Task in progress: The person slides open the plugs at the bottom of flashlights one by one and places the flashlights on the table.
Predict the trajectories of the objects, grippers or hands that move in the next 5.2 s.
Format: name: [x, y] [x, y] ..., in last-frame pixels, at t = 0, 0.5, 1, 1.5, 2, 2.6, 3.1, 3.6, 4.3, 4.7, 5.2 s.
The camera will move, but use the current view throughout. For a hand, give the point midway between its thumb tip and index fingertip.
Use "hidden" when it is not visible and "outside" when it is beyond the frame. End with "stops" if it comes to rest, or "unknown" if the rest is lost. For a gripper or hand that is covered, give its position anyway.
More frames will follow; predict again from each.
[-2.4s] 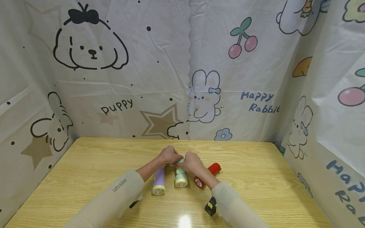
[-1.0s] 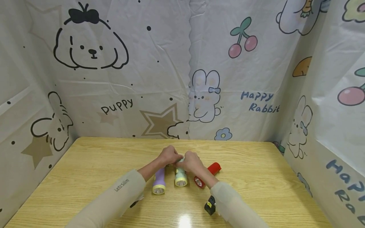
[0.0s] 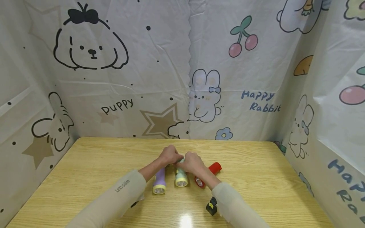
right hand: [177, 163] [178, 163] [180, 162] [181, 163] [186, 161] [191, 163] [193, 167] [195, 170] [197, 171] [200, 163] [205, 162]

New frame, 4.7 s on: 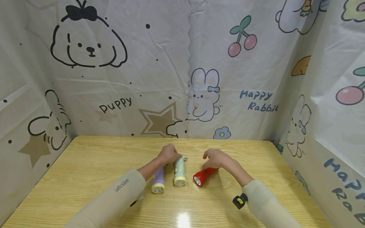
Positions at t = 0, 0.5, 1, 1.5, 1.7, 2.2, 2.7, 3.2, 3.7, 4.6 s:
right hand: [199, 162] [203, 161] [205, 163] [207, 166] [207, 165] [206, 164] [203, 163] stops

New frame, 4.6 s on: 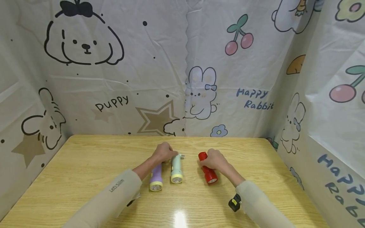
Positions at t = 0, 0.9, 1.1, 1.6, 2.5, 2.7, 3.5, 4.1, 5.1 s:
red flashlight: [208, 168] [205, 159] [205, 157] [204, 155] [201, 152] stops
left hand: [171, 153] [176, 139] [178, 137] [180, 135] [186, 133] [187, 133] [188, 132] [190, 133] [192, 136]
right hand: [199, 161] [197, 152] [197, 150] [197, 146] [193, 143] stops

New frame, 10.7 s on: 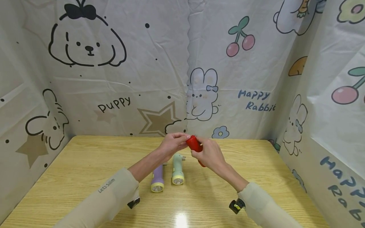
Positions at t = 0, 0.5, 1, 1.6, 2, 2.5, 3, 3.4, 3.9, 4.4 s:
red flashlight: [197, 151] [197, 150] [197, 150] [197, 151] [197, 150] [197, 151] [198, 151] [199, 152] [201, 154] [202, 157]
left hand: [186, 136] [186, 136] [186, 136] [187, 136] [187, 136] [187, 136] [187, 136] [188, 137] [191, 139] [192, 140]

